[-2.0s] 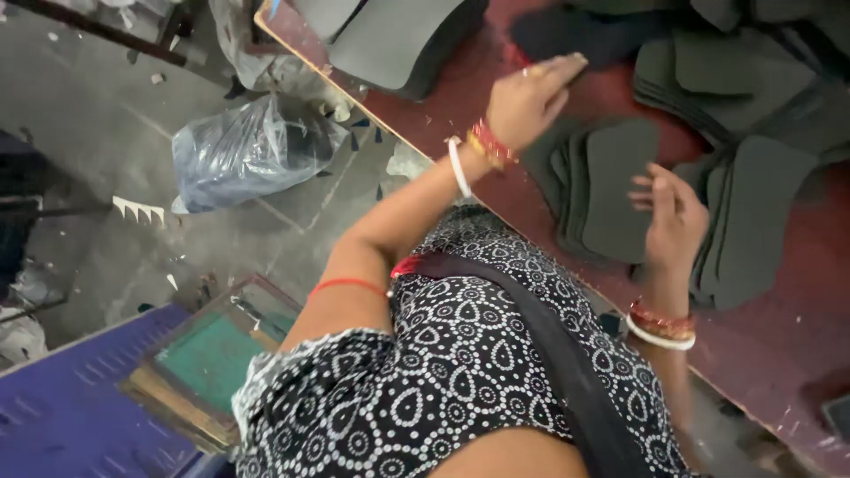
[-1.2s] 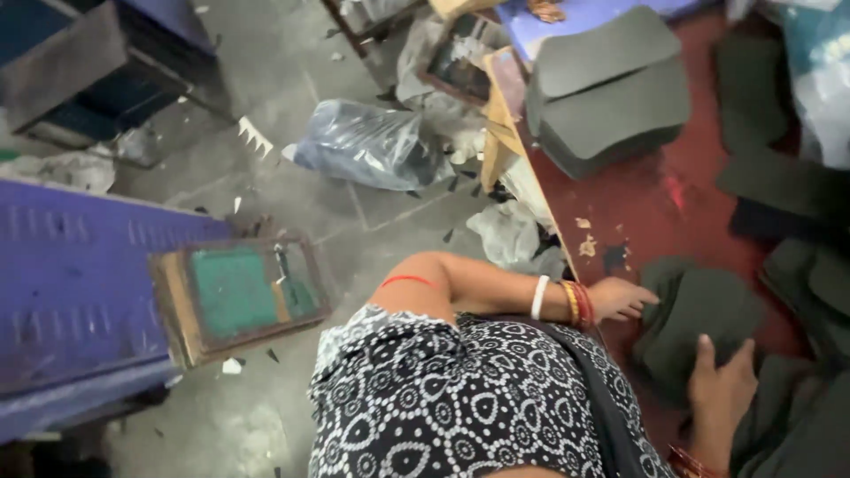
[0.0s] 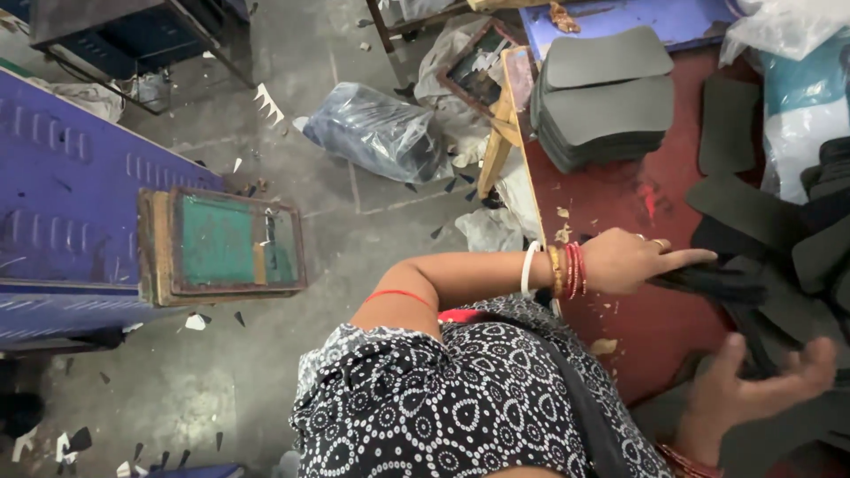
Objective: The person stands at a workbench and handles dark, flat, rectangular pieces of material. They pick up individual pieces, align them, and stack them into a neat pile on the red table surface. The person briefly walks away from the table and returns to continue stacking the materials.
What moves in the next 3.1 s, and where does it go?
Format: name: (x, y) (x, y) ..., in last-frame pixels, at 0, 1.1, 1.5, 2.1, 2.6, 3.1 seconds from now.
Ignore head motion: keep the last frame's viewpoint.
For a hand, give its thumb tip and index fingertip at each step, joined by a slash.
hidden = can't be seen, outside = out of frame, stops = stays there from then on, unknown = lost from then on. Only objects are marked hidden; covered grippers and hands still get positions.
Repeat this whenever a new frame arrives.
first stack of dark grey pieces: (711, 281) (641, 292) (656, 291) (653, 280) (638, 294) (635, 292)
left hand: (646, 278)/(709, 247) (591, 276)/(600, 212) (612, 266)/(633, 239) (596, 262)/(614, 235) (586, 264)/(607, 249) (584, 267)/(606, 246)
right hand: (730, 343)/(817, 348) (657, 331)/(727, 317) (663, 327)/(691, 310) (649, 323)/(685, 302) (655, 339)/(679, 318) (653, 329)/(673, 311)

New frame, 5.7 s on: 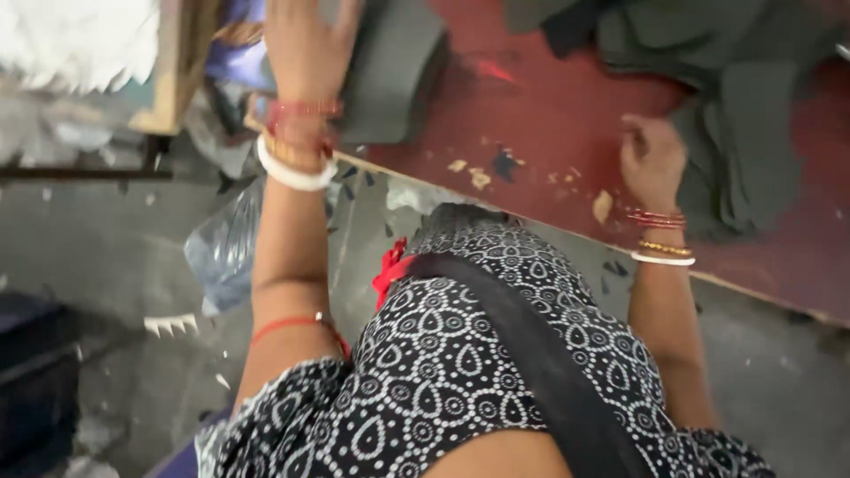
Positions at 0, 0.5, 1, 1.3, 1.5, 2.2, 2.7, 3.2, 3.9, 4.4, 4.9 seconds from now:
second stack of dark grey pieces: (744, 153) (687, 156) (694, 177) (682, 156) (686, 138) (649, 166) (667, 162) (642, 163) (625, 161) (582, 164) (481, 68)
left hand: outside (622, 175)/(616, 182) (629, 192)/(624, 179) (620, 177)/(598, 137) (594, 143)/(573, 88) (584, 168)/(588, 89) (603, 153)/(668, 122) (568, 156)/(607, 127) (553, 165)/(570, 135) (548, 137)/(596, 103) (401, 15)/outside
right hand: (636, 135)/(637, 119) (679, 162)/(742, 158) (673, 191)/(669, 193) (646, 187)/(657, 164) (665, 179)/(714, 130) (647, 194)/(700, 149) (651, 190)/(706, 141) (640, 186)/(661, 158) (649, 197)/(671, 167) (611, 197)/(623, 156) (494, 100)/(489, 94)

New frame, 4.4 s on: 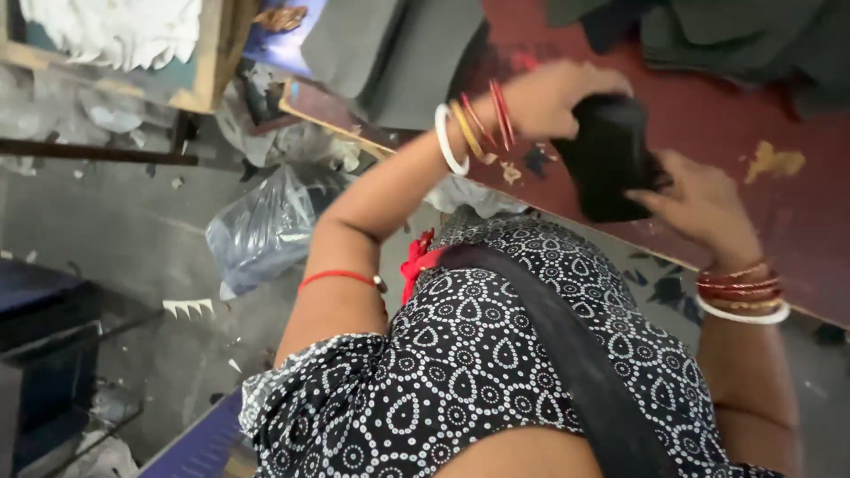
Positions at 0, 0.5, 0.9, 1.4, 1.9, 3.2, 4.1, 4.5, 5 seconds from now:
second stack of dark grey pieces: (607, 157) (506, 54) (510, 46) (500, 38) (500, 38) hidden hidden hidden hidden
loose bunch of grey and black pieces: (717, 40) (717, 40) (717, 40) (717, 40) outside (784, 32) (702, 28) (625, 78) (616, 84)
dark grey flat piece: hidden hidden hidden hidden hidden hidden (637, 95) (674, 87) (652, 61)
left hand: (574, 129)/(627, 94) outside (371, 51)/(370, 28) (339, 85)/(332, 63) (533, 116)/(537, 102) (617, 146)/(624, 133) (601, 138)/(603, 123) (577, 152)/(582, 143) (559, 157)/(562, 141)
right hand: (638, 194)/(654, 152) (520, 89)/(516, 83) (519, 83)/(515, 76) (699, 95)/(715, 61) (777, 67)/(783, 33) (667, 125)/(670, 93) (631, 137)/(662, 80) (659, 124)/(672, 89) (642, 130)/(667, 90)

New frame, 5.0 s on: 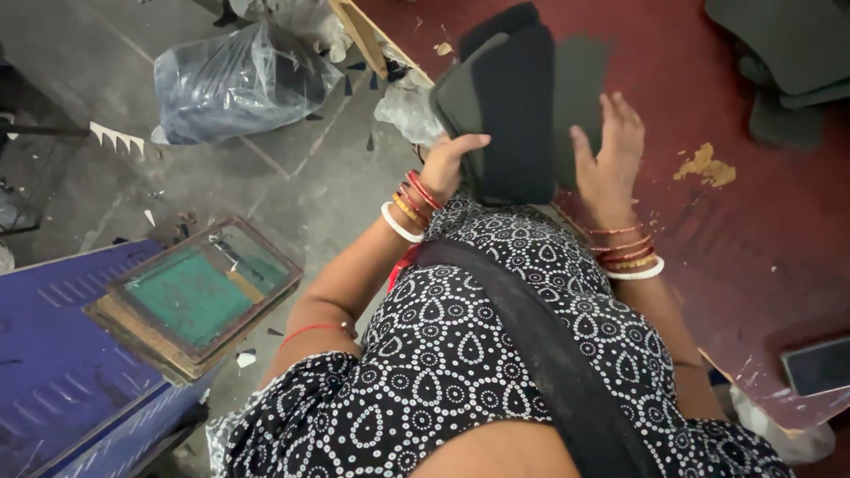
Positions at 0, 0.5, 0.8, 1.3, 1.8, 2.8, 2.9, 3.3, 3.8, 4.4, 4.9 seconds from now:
loose bunch of grey and black pieces: (502, 109) (512, 109) (537, 121) (496, 104) (530, 113) (516, 110) (507, 109) (509, 115) (474, 108) (496, 111) (522, 117)
dark grey flat piece: (515, 117) (695, 92) (669, 138) (669, 138) (669, 138) hidden hidden hidden hidden hidden hidden
dark grey flat piece: hidden (517, 117) (541, 132) (557, 134) hidden hidden hidden hidden hidden hidden hidden
dark grey flat piece: hidden hidden hidden hidden hidden hidden hidden (524, 133) (593, 131) (586, 108) (586, 108)
left hand: (484, 139)/(494, 121) (501, 137)/(511, 122) (521, 147)/(529, 124) (487, 134)/(498, 133) (514, 137)/(521, 118) (488, 121)/(518, 119) (470, 111)/(510, 110) (473, 116)/(508, 113) (460, 121)/(477, 117) (480, 120)/(502, 131) (511, 136)/(521, 124)
right hand: (574, 132)/(608, 96) (676, 138)/(693, 112) (564, 137)/(592, 102) (568, 135)/(583, 113) (543, 135)/(576, 88) (548, 145)/(565, 132) (543, 153)/(556, 141) (542, 143)/(562, 105) (595, 134)/(611, 108) (527, 162)/(539, 123) (601, 134)/(609, 111)

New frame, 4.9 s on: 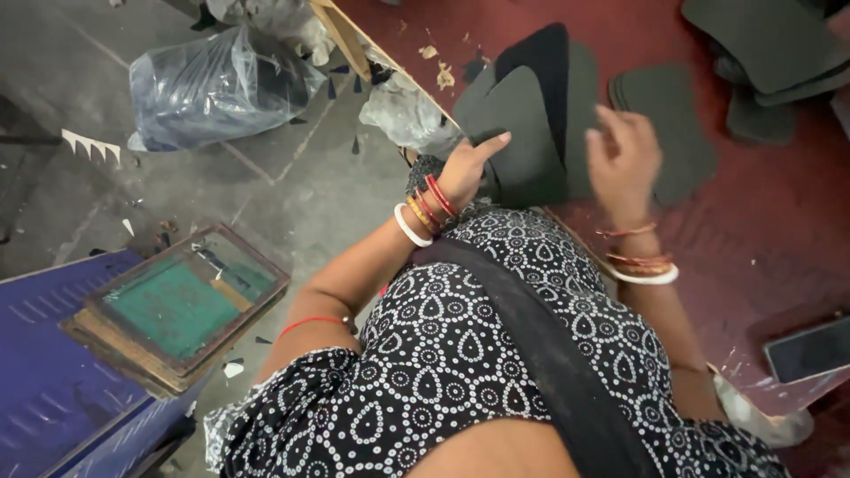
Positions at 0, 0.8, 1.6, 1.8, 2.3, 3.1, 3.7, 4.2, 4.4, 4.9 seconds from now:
loose bunch of grey and black pieces: (514, 117) (507, 121) (515, 130) (515, 116) (518, 112) (503, 119) (510, 120) (490, 120) (480, 120) (508, 129)
dark grey flat piece: hidden hidden hidden hidden hidden hidden (520, 130) (666, 129) (658, 142) (658, 142)
left hand: (503, 136)/(512, 124) (496, 136)/(498, 120) (498, 137)/(525, 122) (503, 128)/(532, 131) (501, 122)/(530, 122) (506, 129)/(516, 122) (487, 144)/(501, 123) (482, 120)/(501, 121) (469, 121)/(488, 120) (493, 136)/(512, 132)
right hand: (591, 134)/(599, 111) (543, 135)/(565, 115) (541, 151)/(550, 111) (529, 147)/(553, 101) (505, 159)/(537, 124) (539, 159)/(542, 114) (549, 144)/(563, 124) (623, 154)/(623, 147) (655, 143)/(675, 124) (552, 143)/(581, 102)

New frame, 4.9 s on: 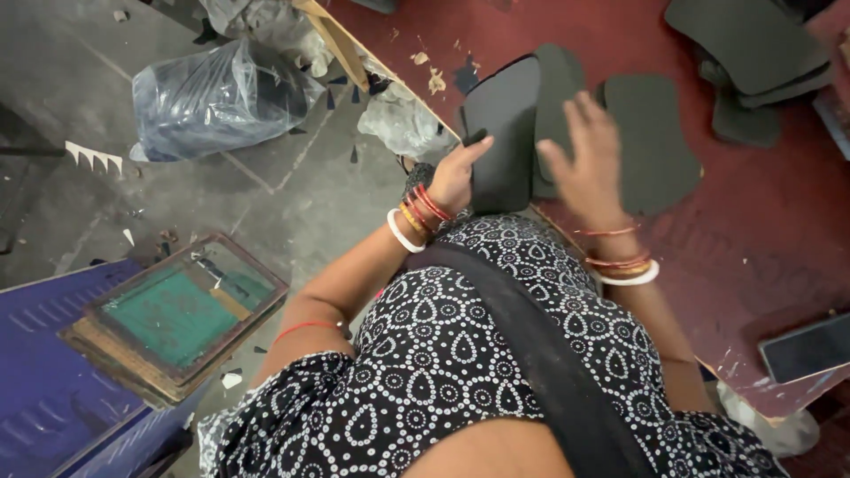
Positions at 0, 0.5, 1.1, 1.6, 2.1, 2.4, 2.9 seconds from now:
loose bunch of grey and black pieces: (501, 133) (491, 127) (490, 124) (487, 130) (493, 136) (487, 129) (533, 135)
dark grey flat piece: hidden hidden (492, 125) (644, 123) (640, 143) stops
left hand: (486, 140)/(505, 136) (488, 147)/(503, 121) (484, 135)/(491, 121) (466, 122)/(495, 117) (492, 155)/(496, 114) (467, 148)/(477, 135) (482, 152)/(488, 124)
right hand: (544, 146)/(570, 105) (495, 168)/(508, 127) (522, 146)/(536, 116) (625, 152)/(636, 133) (502, 175)/(503, 138) (571, 135)/(575, 121) (557, 155)/(570, 138)

